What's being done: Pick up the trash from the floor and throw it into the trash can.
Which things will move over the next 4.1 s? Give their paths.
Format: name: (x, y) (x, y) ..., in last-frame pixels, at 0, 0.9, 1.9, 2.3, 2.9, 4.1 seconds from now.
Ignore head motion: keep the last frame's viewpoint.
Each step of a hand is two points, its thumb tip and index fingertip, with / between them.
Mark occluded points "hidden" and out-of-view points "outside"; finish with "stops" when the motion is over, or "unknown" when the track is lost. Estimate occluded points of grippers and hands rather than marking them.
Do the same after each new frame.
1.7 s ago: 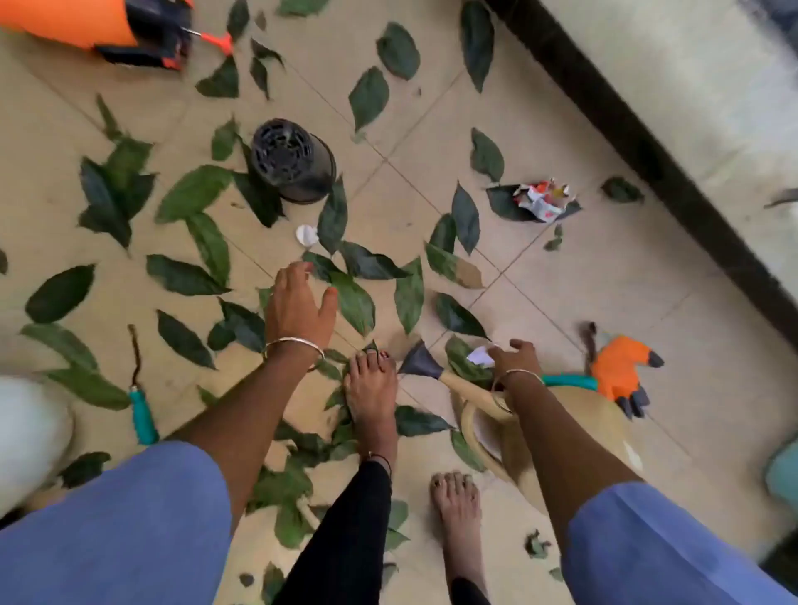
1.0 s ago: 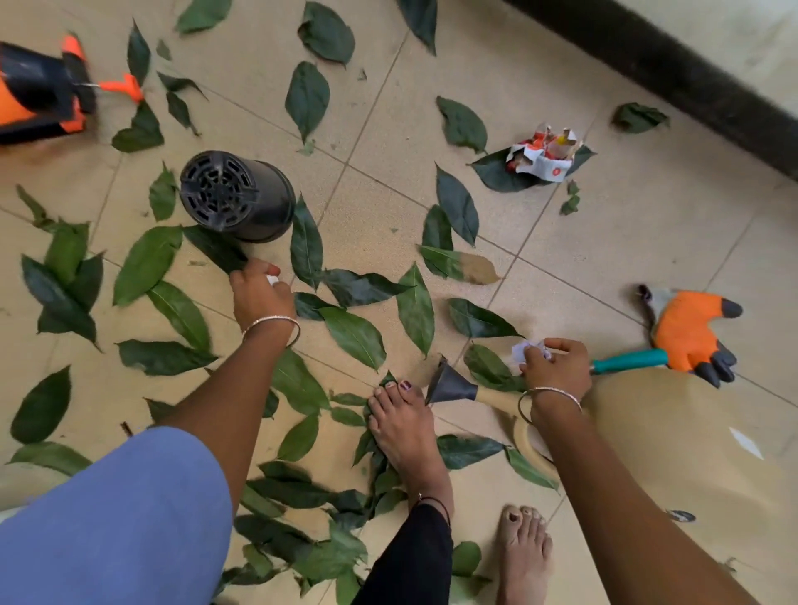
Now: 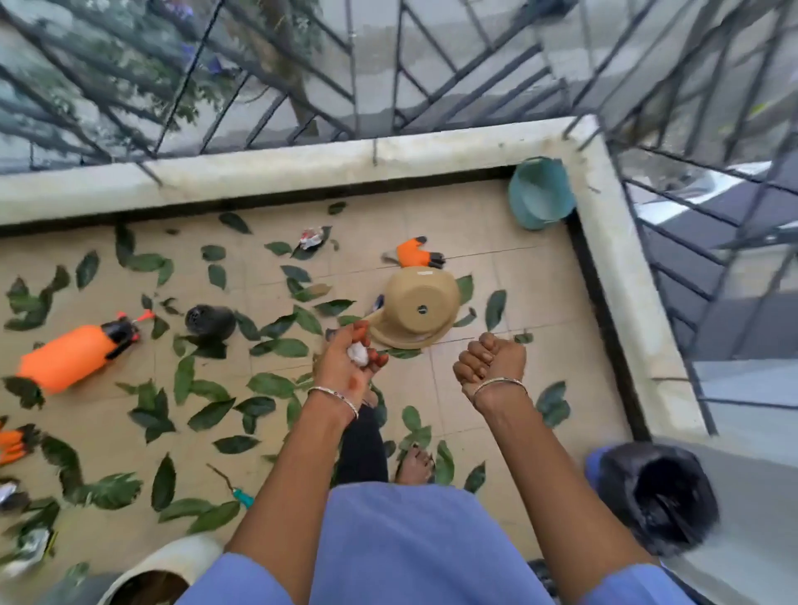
small white crumpled paper ball: (358, 354) (737, 484) (689, 501) (689, 501) hidden hidden
left hand: (361, 332)/(365, 331) outside (733, 486)/(710, 488) (683, 449)/(666, 454) (526, 344)/(527, 347) (188, 264)/(194, 256)
right hand: (481, 357)/(488, 349) outside (699, 564)/(681, 554) (713, 535)/(707, 527) (619, 401)/(616, 396) (312, 221)/(303, 225)

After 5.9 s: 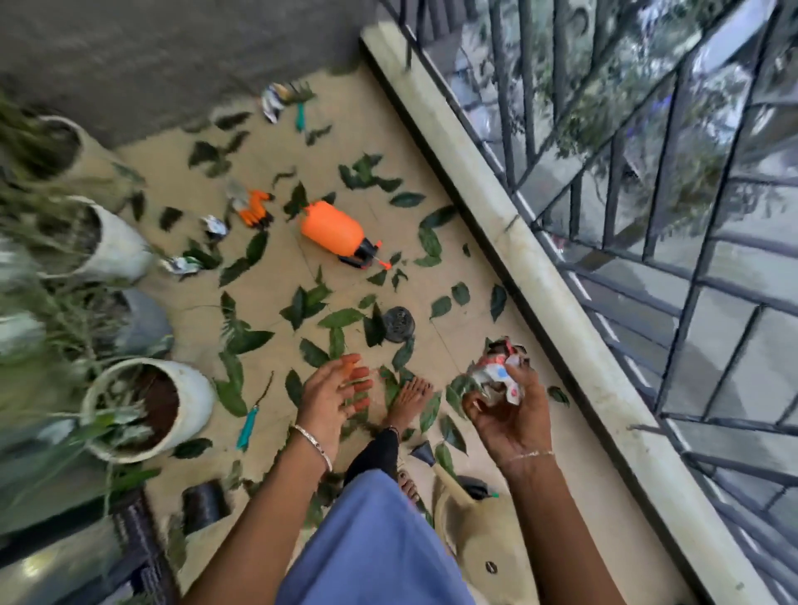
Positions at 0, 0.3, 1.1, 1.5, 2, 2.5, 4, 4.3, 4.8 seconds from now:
crumpled red and white carton: (496, 373) (462, 355) (264, 144) (286, 158) (304, 197) (386, 253) (471, 253) (608, 410) outside
crumpled black and silver wrapper: (214, 227) (214, 227) (214, 227) (214, 227) (214, 227) (218, 224) outside (317, 67) hidden
left hand: (351, 368)/(360, 361) (186, 367)/(201, 354) (21, 158)/(32, 154) (133, 173)/(133, 161) (219, 207)/(201, 219) (224, 225)/(211, 220) outside (410, 3)/(391, 19) unknown
right hand: (492, 365)/(485, 357) (452, 342)/(437, 330) (156, 42)/(153, 45) (211, 75)/(197, 72) (243, 144)/(246, 146) (296, 251)/(298, 242) outside/(353, 19) outside/(758, 371) unknown

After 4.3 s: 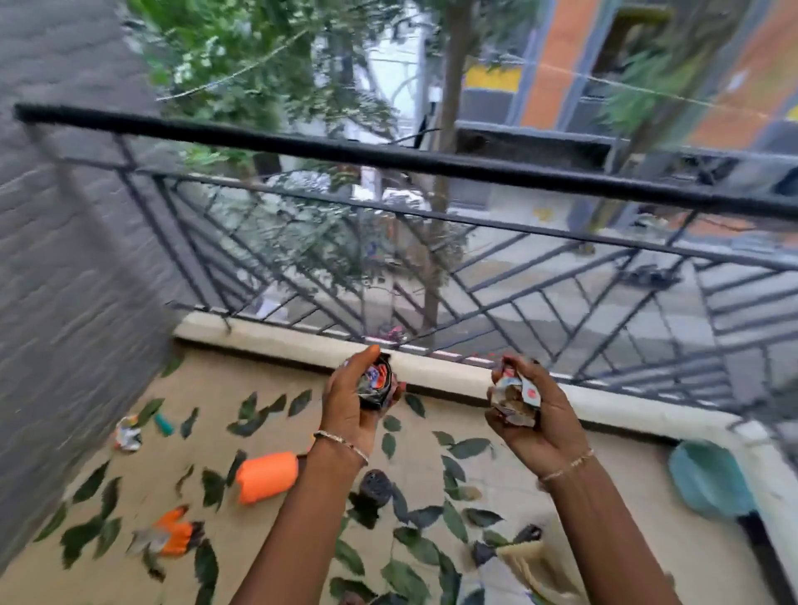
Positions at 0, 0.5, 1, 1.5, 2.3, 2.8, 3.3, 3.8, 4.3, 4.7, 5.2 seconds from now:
crumpled red and white carton: (515, 395) outside outside outside outside outside outside hidden hidden hidden hidden
crumpled black and silver wrapper: (375, 382) outside outside outside outside outside hidden hidden hidden hidden hidden
left hand: (379, 351)/(380, 358) outside outside outside outside outside unknown
right hand: (513, 360)/(504, 361) outside outside outside outside outside unknown

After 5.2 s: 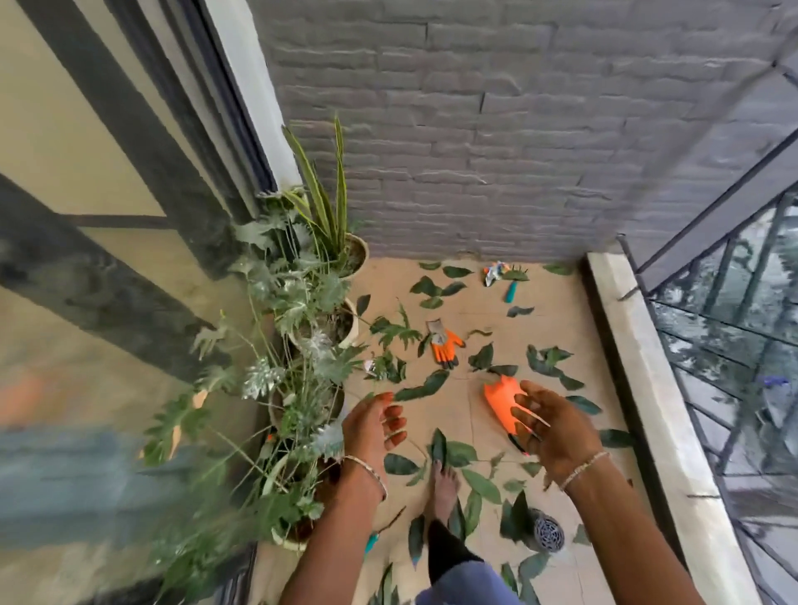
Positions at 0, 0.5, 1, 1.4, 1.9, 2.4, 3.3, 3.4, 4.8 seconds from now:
crumpled green and white wrapper: (373, 368) (373, 368) (373, 368) (391, 363) (415, 357) (447, 292) (448, 288) (452, 285) (654, 172)
crumpled multicoloured wrapper: (495, 272) (495, 272) (495, 272) (495, 272) (495, 272) (495, 272) (494, 273) (500, 274) outside
left hand: (392, 399)/(392, 402) (433, 344)/(437, 347) (417, 355)/(396, 356) (428, 374)/(430, 378) (429, 347)/(427, 349) (462, 277)/(448, 284) (460, 270)/(447, 278) (463, 269)/(450, 275) (658, 174)/(675, 151)
right hand: (530, 391)/(516, 386) (511, 316)/(503, 312) (486, 359)/(481, 355) (469, 365)/(463, 362) (490, 331)/(485, 327) (514, 292)/(510, 293) (488, 275)/(496, 266) (489, 274)/(500, 270) outside

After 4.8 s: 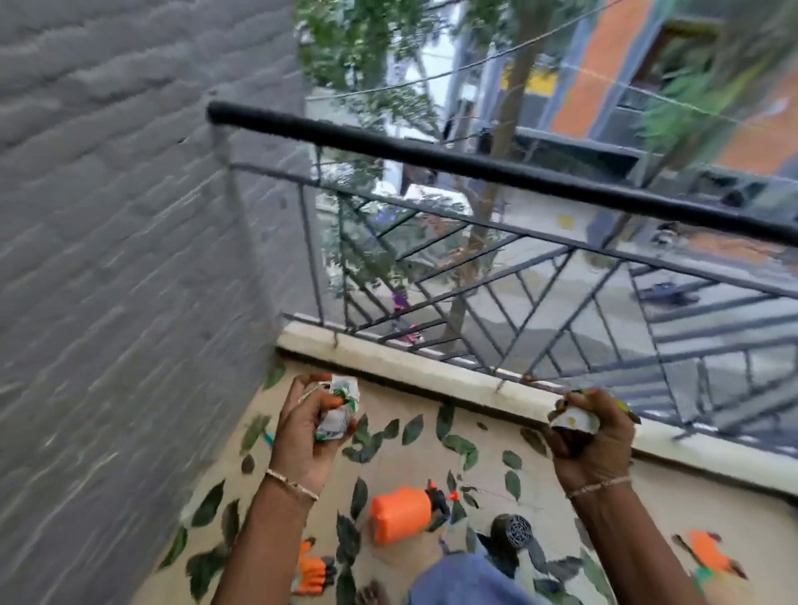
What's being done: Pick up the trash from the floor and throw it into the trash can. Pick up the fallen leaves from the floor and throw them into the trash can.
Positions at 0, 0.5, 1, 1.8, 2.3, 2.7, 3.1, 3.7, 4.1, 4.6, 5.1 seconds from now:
crumpled green and white wrapper: (335, 407) (557, 421) outside outside outside outside outside outside outside hidden hidden
crumpled multicoloured wrapper: (579, 422) outside outside hidden hidden outside outside hidden hidden hidden hidden
left hand: (338, 401)/(330, 383) (616, 427)/(621, 408) outside outside outside outside outside outside outside outside outside
right hand: (579, 394)/(584, 403) outside outside unknown

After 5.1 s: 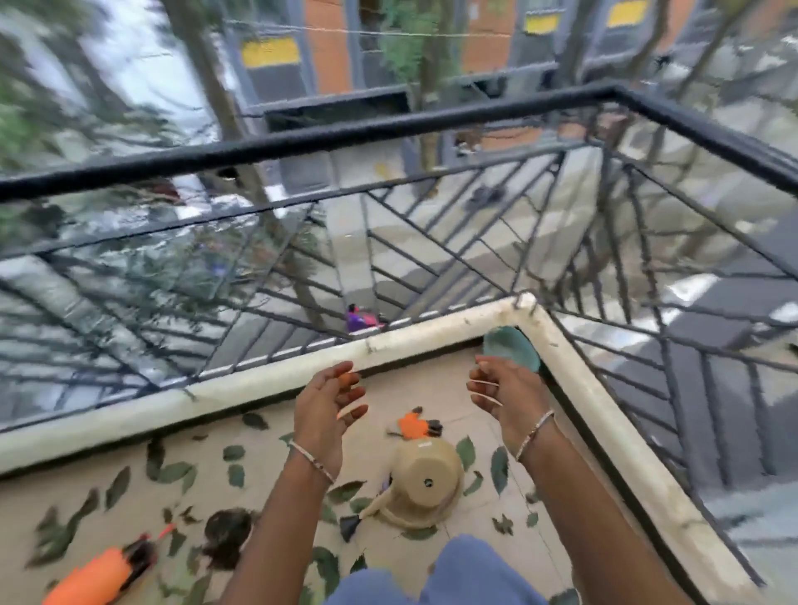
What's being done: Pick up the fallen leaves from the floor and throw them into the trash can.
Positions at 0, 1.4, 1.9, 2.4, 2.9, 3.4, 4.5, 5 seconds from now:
left hand: (340, 382)/(353, 367) outside outside outside outside outside outside outside
right hand: (482, 367)/(475, 362) outside outside outside outside outside outside outside

